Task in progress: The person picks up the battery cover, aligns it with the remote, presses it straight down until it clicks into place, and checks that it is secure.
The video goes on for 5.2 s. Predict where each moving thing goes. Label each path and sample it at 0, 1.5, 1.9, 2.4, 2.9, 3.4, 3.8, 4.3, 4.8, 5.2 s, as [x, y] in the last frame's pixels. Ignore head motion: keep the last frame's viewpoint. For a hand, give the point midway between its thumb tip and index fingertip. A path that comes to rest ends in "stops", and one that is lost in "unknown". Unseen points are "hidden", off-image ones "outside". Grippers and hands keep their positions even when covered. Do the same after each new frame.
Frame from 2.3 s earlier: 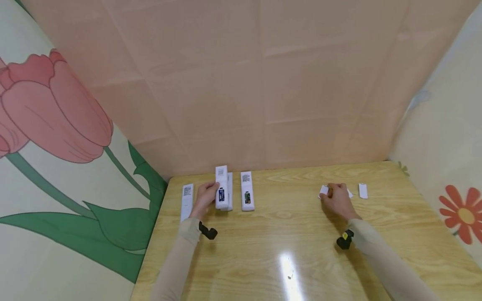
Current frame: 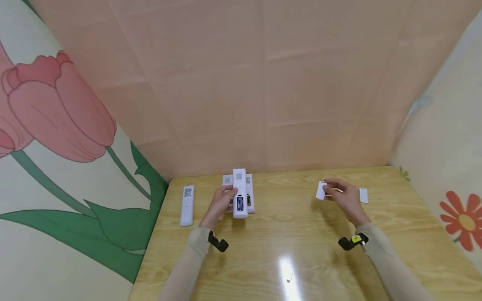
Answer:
white remote control: [240, 193] [247, 196] [249, 196] [250, 196] [252, 196] [255, 198] [257, 200] [259, 201] [262, 203] [265, 204]
white battery cover: [321, 191] [310, 185] [306, 187] [301, 189] [295, 190] [290, 192] [282, 198] [279, 200] [275, 204] [272, 208]
left hand: [244, 188] [251, 190] [253, 191] [254, 191] [255, 190] [259, 192] [261, 194] [263, 195] [266, 197] [269, 198]
right hand: [333, 183] [322, 179] [317, 180] [312, 181] [305, 182] [300, 184] [292, 190] [289, 192] [286, 197] [282, 200]

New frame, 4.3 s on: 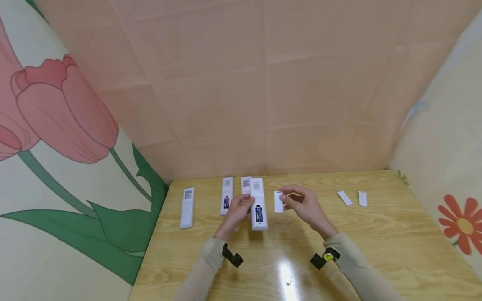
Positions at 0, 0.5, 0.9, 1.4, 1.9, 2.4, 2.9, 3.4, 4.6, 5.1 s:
white remote control: [258, 203] [261, 205] [264, 206] [268, 207] [271, 207] [271, 207] [270, 208] [270, 206] [268, 205] [269, 202]
white battery cover: [279, 201] [275, 206] [272, 210] [270, 212] [270, 217] [271, 217] [271, 219] [271, 218] [270, 216] [270, 214]
left hand: [262, 197] [266, 199] [269, 200] [273, 203] [276, 206] [275, 204] [275, 203] [274, 202] [274, 199] [273, 195]
right hand: [289, 194] [285, 199] [282, 202] [280, 204] [280, 209] stops

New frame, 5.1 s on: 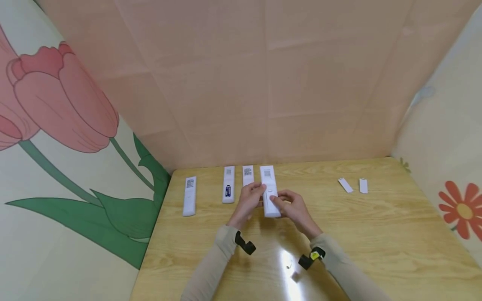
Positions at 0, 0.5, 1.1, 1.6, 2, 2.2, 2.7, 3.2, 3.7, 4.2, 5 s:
white remote control: [270, 191] [270, 191] [271, 189] [269, 190] [264, 189] [260, 188] [256, 188] [251, 188] [245, 186] [241, 184] [236, 184]
white battery cover: [271, 202] [272, 202] [272, 201] [271, 201] [265, 202] [262, 201] [257, 199] [252, 199] [246, 197] [242, 195] [237, 195]
left hand: [274, 184] [275, 184] [275, 183] [274, 183] [268, 183] [264, 183] [260, 182] [255, 182] [248, 182] [244, 179] [239, 179]
right hand: [282, 197] [283, 197] [283, 196] [281, 196] [277, 197] [275, 199] [271, 200] [265, 200] [259, 199] [255, 196] [251, 197]

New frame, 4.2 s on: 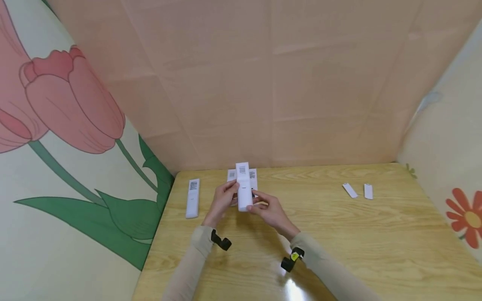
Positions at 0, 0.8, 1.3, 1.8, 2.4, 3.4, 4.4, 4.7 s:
white remote control: [244, 186] [239, 191] [236, 190] [229, 189] [221, 192] [215, 197] stops
white battery cover: [245, 198] [240, 198] [237, 197] [230, 198] [221, 200] [216, 205] stops
left hand: [247, 182] [242, 182] [238, 182] [232, 185] [224, 187] [219, 194] stops
right hand: [258, 199] [254, 200] [250, 199] [243, 201] [235, 203] [228, 212] unknown

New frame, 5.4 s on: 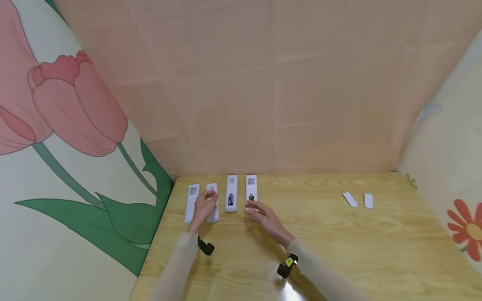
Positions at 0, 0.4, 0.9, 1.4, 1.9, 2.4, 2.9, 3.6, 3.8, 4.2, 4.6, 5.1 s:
left hand: [225, 194] [228, 194] [235, 194] [237, 192] [239, 193] [243, 194] [241, 193] stops
right hand: [257, 206] [264, 202] [274, 199] [283, 195] [295, 190] [307, 189] [319, 185] [333, 189] [336, 189] [344, 190] [348, 192] [354, 193]

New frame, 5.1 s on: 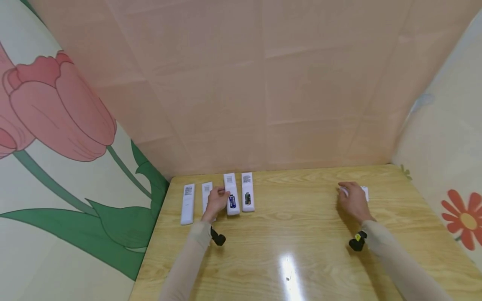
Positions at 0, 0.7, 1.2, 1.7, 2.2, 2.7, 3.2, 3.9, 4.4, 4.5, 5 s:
white remote control: [231, 194] [232, 194] [232, 195] [232, 194] [232, 194] [235, 196] [238, 198] [248, 201] [254, 203] [254, 203] [259, 204]
white battery cover: [344, 192] [340, 191] [341, 192] [341, 196] [335, 193] [321, 192] [313, 195] [303, 201] [299, 202] [298, 203] [293, 207]
left hand: [236, 190] [236, 190] [236, 190] [236, 190] [237, 190] [240, 192] [243, 194] [253, 196] [258, 198] [259, 199] [263, 199]
right hand: [350, 187] [352, 188] [352, 189] [351, 191] [344, 186] [332, 184] [324, 187] [313, 192] [310, 193] [309, 193] [303, 197]

